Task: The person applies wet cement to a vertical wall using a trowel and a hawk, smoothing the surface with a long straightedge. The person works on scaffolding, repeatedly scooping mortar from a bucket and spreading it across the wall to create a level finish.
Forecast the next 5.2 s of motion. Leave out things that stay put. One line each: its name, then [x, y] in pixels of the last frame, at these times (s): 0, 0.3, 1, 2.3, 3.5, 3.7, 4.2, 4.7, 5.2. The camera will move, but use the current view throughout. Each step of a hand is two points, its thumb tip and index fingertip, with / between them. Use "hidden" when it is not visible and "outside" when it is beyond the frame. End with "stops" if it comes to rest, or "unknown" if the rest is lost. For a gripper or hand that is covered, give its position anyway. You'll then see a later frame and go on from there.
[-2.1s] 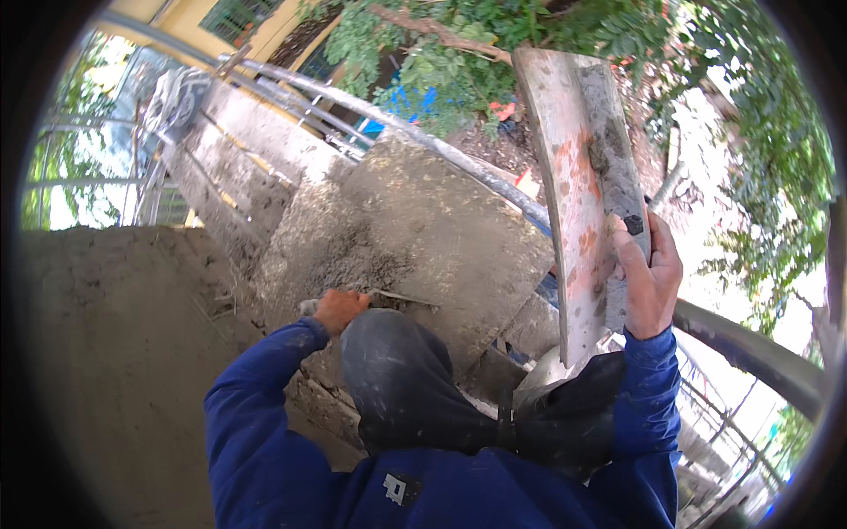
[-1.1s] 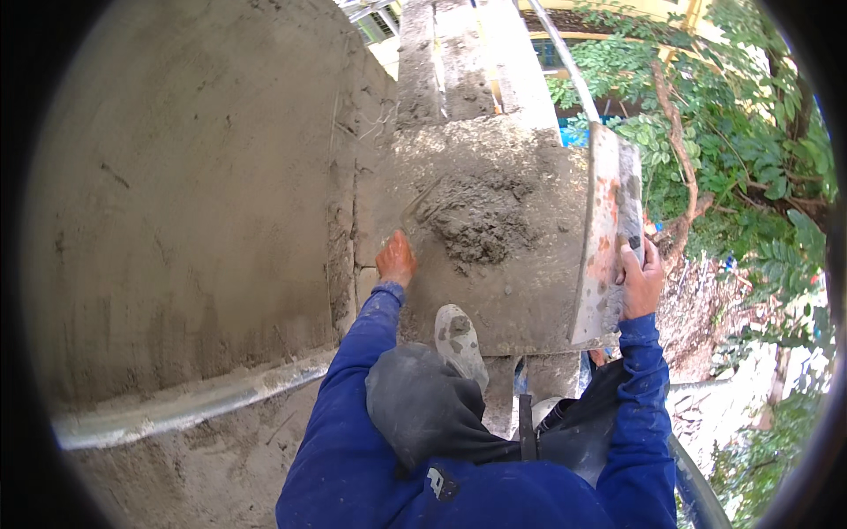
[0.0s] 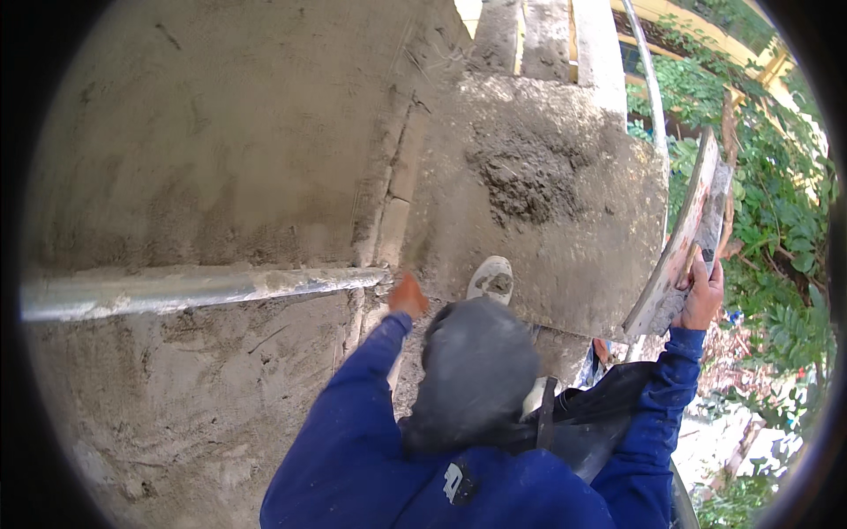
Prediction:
pointed steel trowel: [414, 249] [433, 240] [474, 186] [545, 340] [517, 231] [501, 289] [467, 265] [451, 240] [468, 232]
wooden plastering float and hawk: [688, 238] [692, 231] [708, 249] [708, 270] [708, 270] [704, 273] [705, 276] [704, 276] [698, 271]
left hand: [420, 295]/[409, 278] [444, 290]/[429, 279] [489, 246]/[480, 242] [519, 343]/[519, 328] [492, 246]/[480, 245] [487, 302]/[480, 286] [432, 278]/[428, 263] [406, 233]/[409, 225] [428, 222]/[432, 212]
right hand: [700, 254]/[698, 250] [705, 257]/[707, 250] [718, 267]/[720, 260] [720, 278]/[718, 281] [718, 286]/[717, 282] [716, 285]/[714, 279] [717, 286]/[716, 282] [715, 285]/[714, 280] [711, 289]/[714, 276]

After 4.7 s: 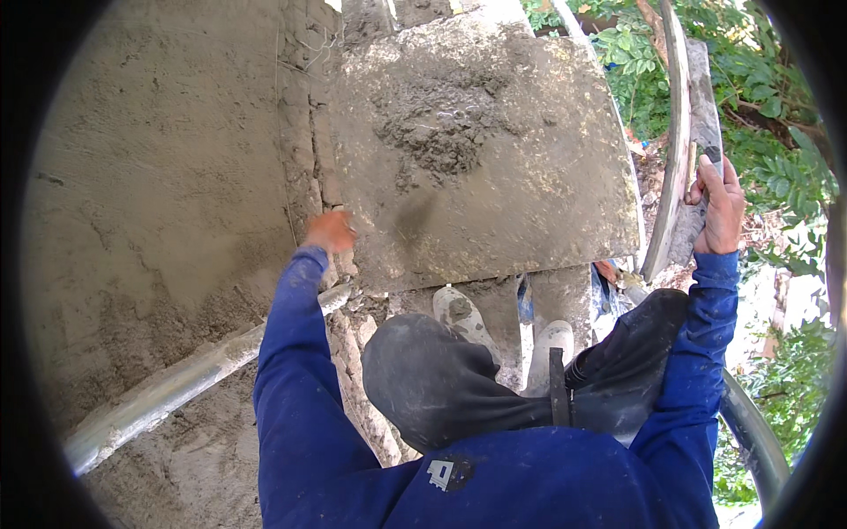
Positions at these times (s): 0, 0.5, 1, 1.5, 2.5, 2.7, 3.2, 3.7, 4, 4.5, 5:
pointed steel trowel: [404, 222] [416, 207] [389, 232] [424, 173] [445, 141] [453, 150] [348, 130] [383, 117] [411, 84] [368, 64] [467, 130]
wooden plastering float and hawk: [688, 152] [679, 148] [681, 148] [671, 140] [675, 139] [683, 136] [688, 144] [676, 135] [683, 150] [678, 137] [653, 144]
pile of wet grey mortar: [438, 135] [439, 131] [440, 130] [446, 124] [452, 133] [452, 138] [457, 134] [457, 134] [458, 131] [462, 143] [464, 150]
left hand: [355, 236]/[355, 227] [371, 216]/[372, 203] [395, 275]/[388, 275] [439, 196]/[434, 195] [446, 192]/[436, 178] [452, 205]/[443, 188] [366, 172]/[353, 161] [379, 169]/[369, 155] [395, 136]/[389, 121] [376, 109]/[365, 94] [417, 159]/[420, 146]
right hand: [705, 158]/[701, 152] [702, 164]/[699, 148] [704, 165]/[700, 152] [692, 161]/[688, 146] [701, 165]/[697, 152] [700, 161]/[698, 147] [705, 166]/[702, 150] [696, 163]/[692, 147] [702, 171]/[699, 155] [697, 165]/[693, 151] [679, 162]/[676, 145]

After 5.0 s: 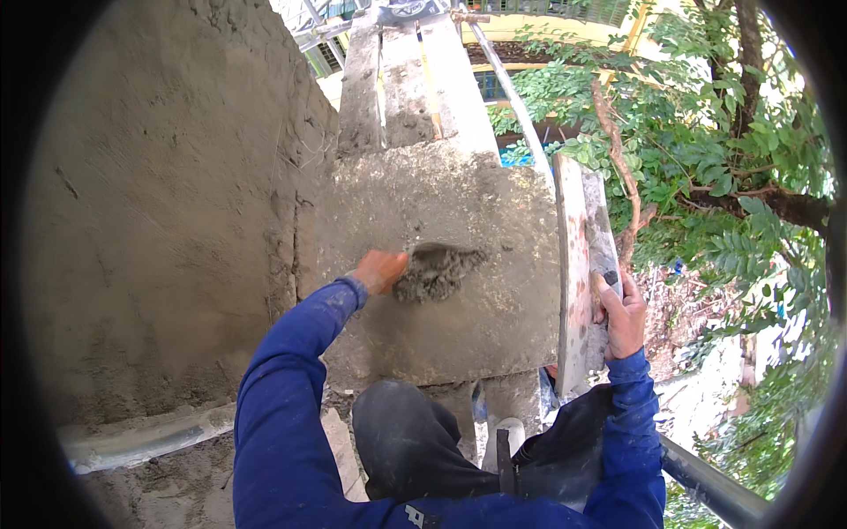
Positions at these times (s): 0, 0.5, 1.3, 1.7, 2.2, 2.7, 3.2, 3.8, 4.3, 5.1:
pointed steel trowel: [434, 253] [376, 227] [524, 216] [457, 207] [434, 215] [429, 281] [415, 302] [413, 292] [399, 296] [370, 322]
wooden plastering float and hawk: [586, 271] [600, 273] [607, 262] [609, 266] [609, 266] [611, 268] [602, 271] [624, 279] [613, 277] [613, 279]
pile of wet grey mortar: [431, 275] [435, 278] [435, 278] [435, 278] [435, 278] [431, 284] [413, 291] [414, 269] [422, 271] [421, 277]
left hand: [389, 275]/[393, 263] [363, 275]/[359, 267] [518, 238]/[513, 248] [470, 220]/[470, 231] [456, 230]/[457, 244] [435, 298]/[433, 312] [407, 325]/[400, 337] [404, 329]/[390, 334] [392, 335]/[388, 341] [379, 373]/[370, 367]
right hand: [606, 284]/[607, 268] [619, 289]/[618, 275] [626, 283]/[626, 270] [625, 284]/[625, 272] [628, 282]/[628, 268] [627, 287]/[625, 273] [621, 291]/[621, 275] [636, 298]/[635, 283] stops

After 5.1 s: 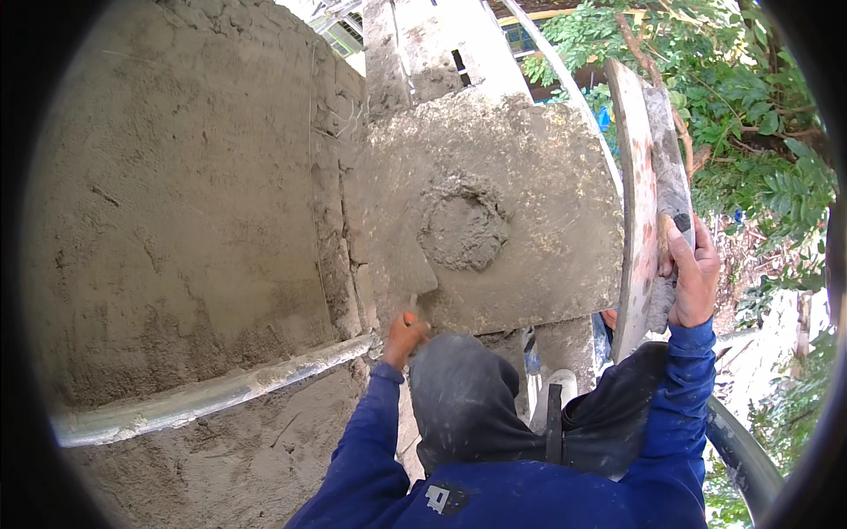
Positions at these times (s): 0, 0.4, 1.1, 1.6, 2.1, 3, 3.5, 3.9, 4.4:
pointed steel trowel: [416, 275] [435, 237] [396, 195] [464, 222] [457, 250] [462, 275] [482, 270] [469, 242] [454, 246]
pile of wet grey mortar: [463, 225] [463, 222] [471, 215] [482, 220] [491, 234] [494, 230] [490, 231] [489, 211] [485, 201]
left hand: [426, 326]/[419, 321] [458, 281]/[453, 281] [395, 234]/[386, 231] [440, 268]/[433, 257] [448, 293]/[436, 287] [443, 319]/[432, 310] [440, 278]/[429, 270] [443, 265]/[445, 277] [436, 276]/[442, 284]

